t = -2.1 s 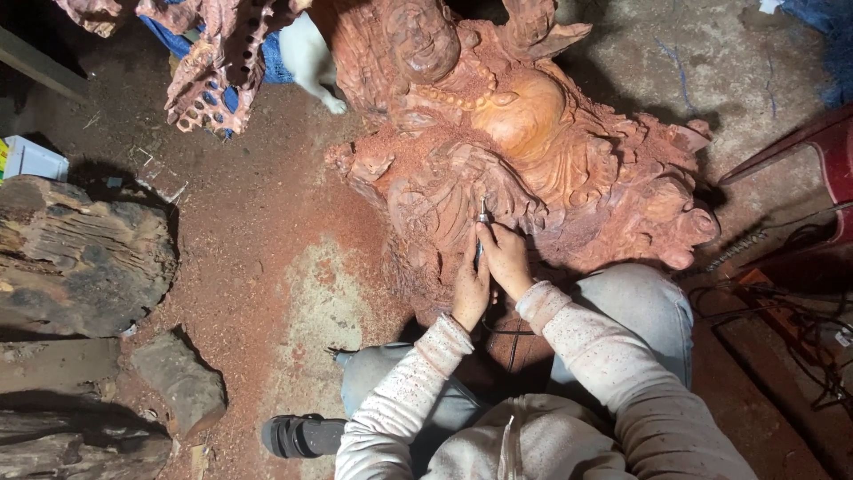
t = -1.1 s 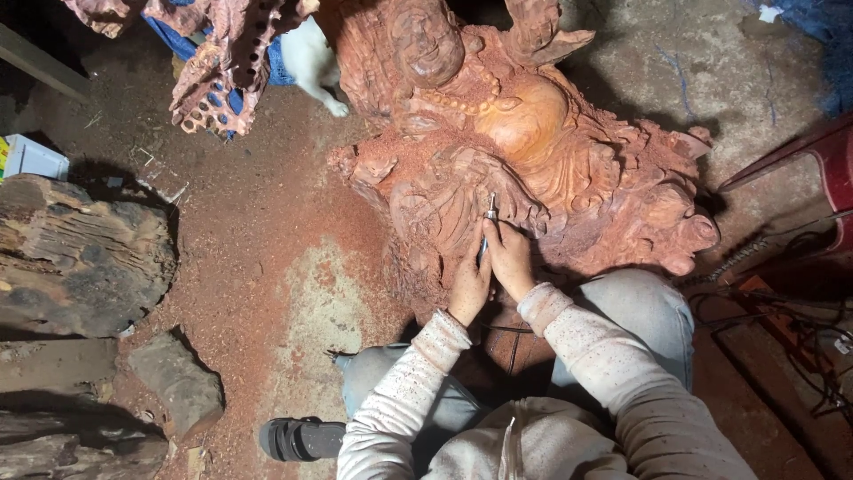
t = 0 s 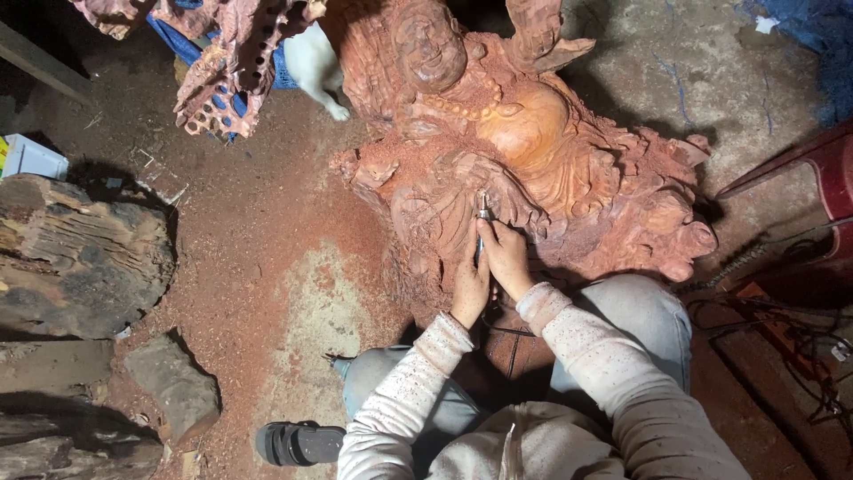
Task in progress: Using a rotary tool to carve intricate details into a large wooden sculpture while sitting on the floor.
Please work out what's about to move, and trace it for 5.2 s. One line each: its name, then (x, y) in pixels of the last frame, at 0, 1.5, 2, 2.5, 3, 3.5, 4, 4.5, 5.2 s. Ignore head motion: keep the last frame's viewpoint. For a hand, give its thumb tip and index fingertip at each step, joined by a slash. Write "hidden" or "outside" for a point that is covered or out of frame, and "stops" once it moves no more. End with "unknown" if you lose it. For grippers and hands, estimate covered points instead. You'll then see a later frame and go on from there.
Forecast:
left hand: (488, 245)/(474, 213) (487, 243)/(476, 210) (486, 244)/(473, 211) (486, 247)/(475, 214) (489, 250)/(477, 218) (497, 249)/(490, 221) (493, 253)/(486, 227) (494, 256)/(489, 233) (490, 257)/(479, 231)

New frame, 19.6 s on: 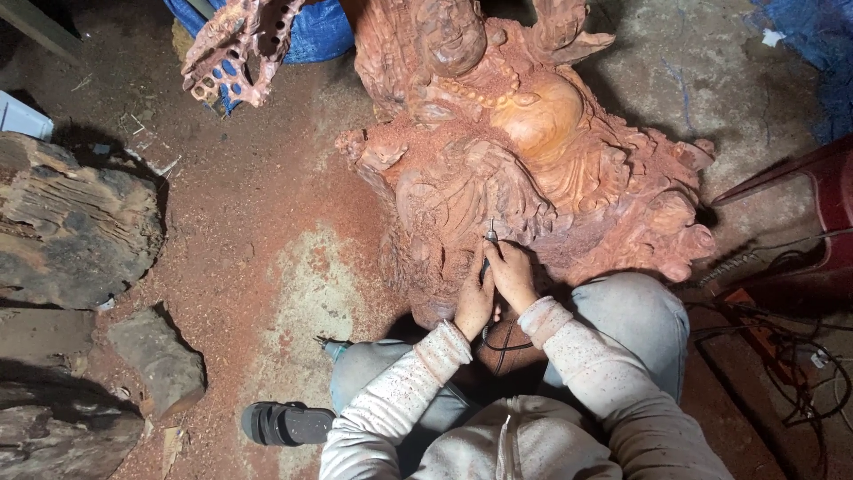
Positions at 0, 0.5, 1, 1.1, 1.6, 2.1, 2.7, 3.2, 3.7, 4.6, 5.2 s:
corded rotary carving tool: (488, 255) (488, 252) (487, 239) (487, 240) (487, 237) (485, 237) (490, 241) (491, 241) (492, 240) (485, 230) (489, 224)
left hand: (491, 270)/(483, 249) (493, 266)/(487, 242) (488, 254)/(482, 233) (490, 253)/(486, 234) (489, 253)/(482, 233) (488, 252)/(479, 236) (492, 255)/(485, 243) (491, 259)/(485, 243) (495, 256)/(489, 237) (490, 241)/(479, 212) (497, 233)/(487, 202)
right hand: (484, 243)/(488, 261) (485, 241)/(489, 257) (484, 229)/(486, 245) (485, 230)/(488, 246) (483, 226)/(487, 244) (483, 227)/(485, 243) (487, 231)/(488, 246) (486, 230)/(489, 246) (490, 228)/(491, 245) (483, 229)/(481, 235) (489, 223)/(486, 224)

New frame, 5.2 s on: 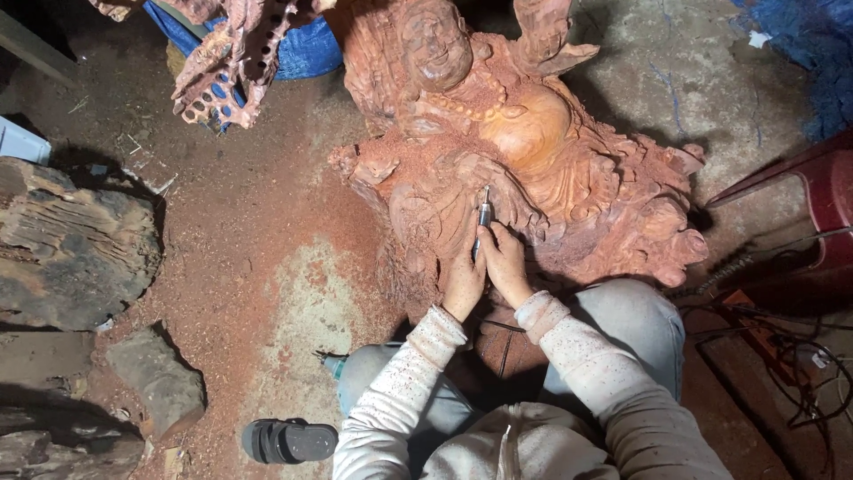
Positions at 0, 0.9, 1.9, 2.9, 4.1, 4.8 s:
corded rotary carving tool: (481, 231) (482, 231) (483, 235) (479, 239) (480, 241) (476, 249)
left hand: (489, 240)/(478, 209) (487, 250)/(478, 224) (484, 255)/(483, 238) (482, 254)/(477, 228) (484, 255)/(481, 229) (476, 263)/(472, 254)
right hand: (481, 230)/(479, 230) (479, 232)/(478, 234) (481, 235)/(482, 244) (484, 226)/(484, 239) (485, 230)/(481, 244) (479, 240)/(476, 255)

